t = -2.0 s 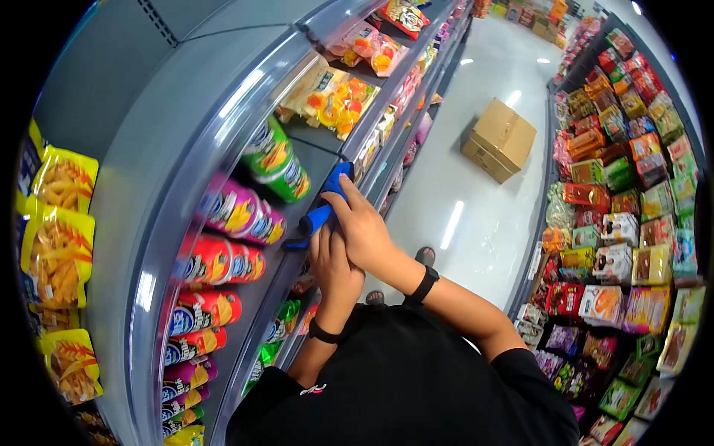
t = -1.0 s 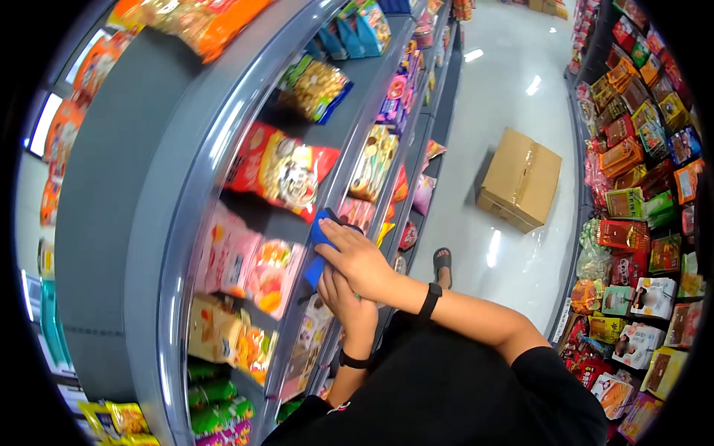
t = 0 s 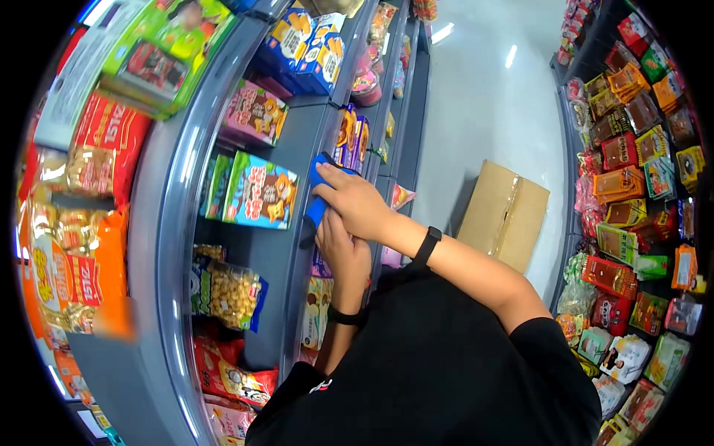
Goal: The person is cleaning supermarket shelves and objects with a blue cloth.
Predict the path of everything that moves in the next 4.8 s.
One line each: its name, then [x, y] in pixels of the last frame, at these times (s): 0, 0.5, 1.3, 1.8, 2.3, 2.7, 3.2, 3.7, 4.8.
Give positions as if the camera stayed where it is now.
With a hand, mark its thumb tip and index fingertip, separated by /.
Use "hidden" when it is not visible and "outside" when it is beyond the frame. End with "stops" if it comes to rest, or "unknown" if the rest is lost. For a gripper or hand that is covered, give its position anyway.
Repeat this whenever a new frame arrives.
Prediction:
blue and dark grey cloth: [319, 198] [339, 108] [370, 15] outside outside outside outside outside [552, 27]
left hand: [362, 217]/[336, 198] [381, 128]/[357, 112] [390, 25]/[377, 19] [389, 2]/outside outside outside outside outside outside
right hand: [330, 203]/[320, 189] [347, 117]/[338, 105] [378, 20]/[370, 9] outside outside outside outside outside [552, 26]/[553, 29]

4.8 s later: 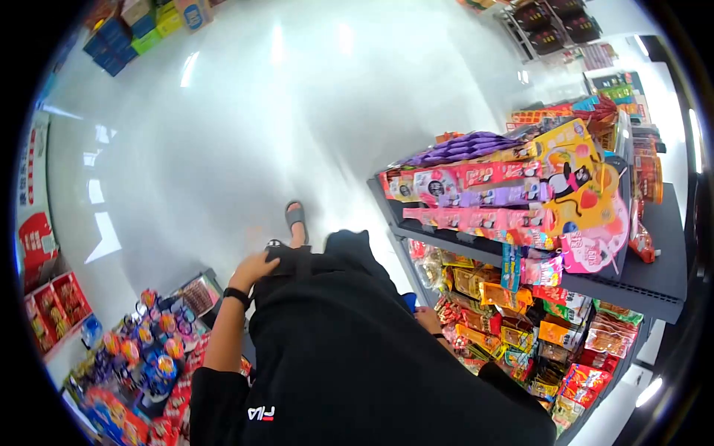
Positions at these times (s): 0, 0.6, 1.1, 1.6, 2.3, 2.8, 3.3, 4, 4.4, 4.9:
blue and dark grey cloth: [409, 302] [371, 203] [379, 135] [377, 122] [456, 90] [499, 87] [502, 82] [562, 72] [585, 68] [610, 92]
left hand: [278, 252]/[270, 240] [254, 168]/[250, 177] [303, 52]/[286, 69] [360, 14]/[340, 20] [441, 9]/[422, 5] [488, 23]/[472, 19] [500, 26]/[496, 26] [536, 38]/[535, 39] [575, 63]/[580, 66] [608, 87]/[611, 90]
right hand: [411, 310]/[411, 306] [373, 209]/[373, 205] [383, 140]/[385, 139] [377, 124]/[379, 127] [459, 92]/[459, 96] [502, 89]/[501, 93] [502, 82]/[502, 84] [564, 75]/[564, 78] [593, 69]/[593, 70] [608, 92]/[611, 95]

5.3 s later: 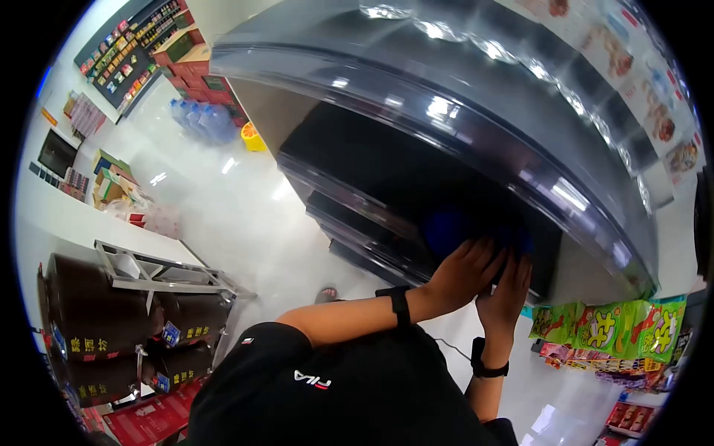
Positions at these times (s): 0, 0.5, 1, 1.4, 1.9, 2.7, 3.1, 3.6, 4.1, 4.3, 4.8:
blue and dark grey cloth: [473, 232] [340, 167] [292, 149] [351, 166] [495, 249] [491, 258] [343, 210] [325, 67] [221, 47] [213, 36] [296, 31]
left hand: [485, 273]/[501, 246] [367, 215]/[374, 178] [317, 178]/[312, 145] [364, 202]/[363, 168] [498, 282]/[504, 262] [481, 277]/[504, 253] [324, 236]/[305, 206] [364, 130]/[366, 71] [235, 78]/[219, 30] [218, 76]/[200, 38] [303, 98]/[278, 32]
right hand: [489, 276]/[510, 246] [367, 213]/[386, 166] [301, 167]/[312, 148] [346, 192]/[359, 172] [488, 277]/[508, 256] [512, 287]/[516, 259] [416, 258]/[339, 234] [370, 149]/[346, 59] [233, 83]/[228, 32] [206, 76]/[209, 40] [281, 91]/[299, 36]

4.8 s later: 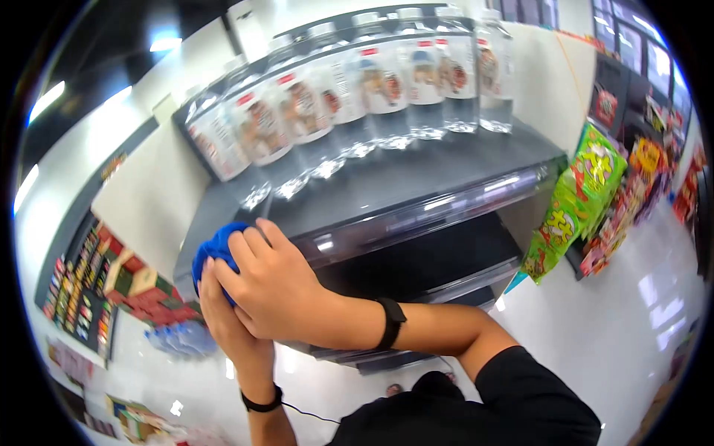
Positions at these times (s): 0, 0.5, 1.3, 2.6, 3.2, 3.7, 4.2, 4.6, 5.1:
blue and dark grey cloth: [221, 254] [465, 181] [483, 200] [265, 418] [243, 434] [256, 351] [186, 340] [155, 332] [140, 329]
left hand: [252, 288]/[212, 260] [489, 213]/[472, 165] [533, 199]/[518, 156] [268, 428]/[257, 425] outside [230, 422]/[235, 423] outside/[224, 445] [187, 414]/[193, 413] [172, 404]/[175, 405]
right hand: [238, 292]/[226, 257] [487, 210]/[483, 179] [533, 191]/[519, 157] [269, 409]/[264, 400] [248, 426]/[249, 418] [262, 357]/[268, 356] [262, 354]/[267, 353] [160, 330]/[163, 328] [187, 339]/[191, 339]

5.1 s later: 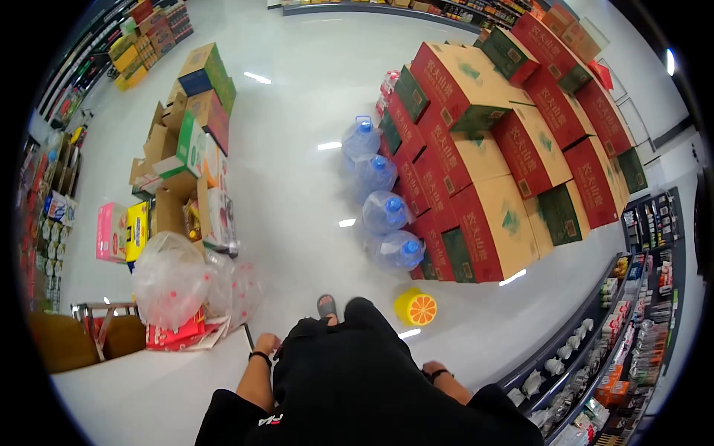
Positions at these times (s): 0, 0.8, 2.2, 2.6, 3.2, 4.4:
blue and dark grey cloth: [401, 214] [372, 94] hidden hidden hidden hidden
left hand: [278, 336]/[280, 339] [245, 187]/[248, 190] unknown
right hand: [418, 369]/[419, 372] [387, 105]/[385, 104] unknown

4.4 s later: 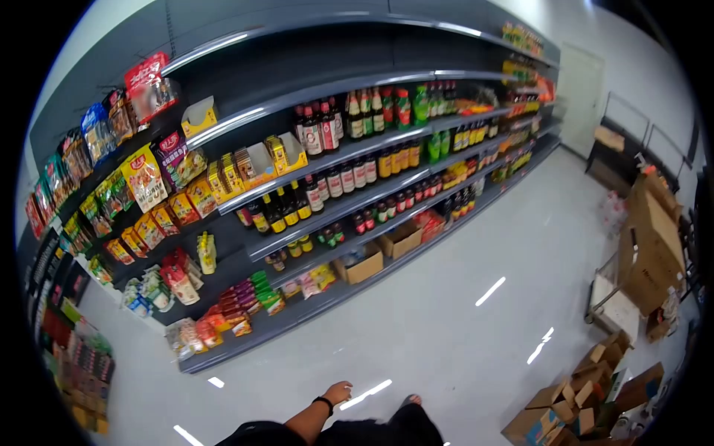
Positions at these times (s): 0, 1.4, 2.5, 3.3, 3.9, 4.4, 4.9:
blue and dark grey cloth: hidden [413, 199] [392, 161] [376, 142] [391, 188] [470, 179] [540, 252]
dark soy sauce bottle with red and white label: [311, 133] [311, 128] [322, 130] [356, 149] [366, 185] [438, 193] [509, 244]
left hand: [349, 385]/[353, 383] [318, 122]/[302, 113] [319, 118]/[319, 122] [352, 131]/[353, 139] [332, 167]/[343, 168] [401, 178]/[408, 177] [500, 218]/[504, 219]
right hand: outside [430, 185]/[420, 185] [408, 145]/[396, 146] [369, 150]/[363, 137] [401, 166]/[387, 171] [481, 179]/[463, 177] [550, 246]/[537, 242]

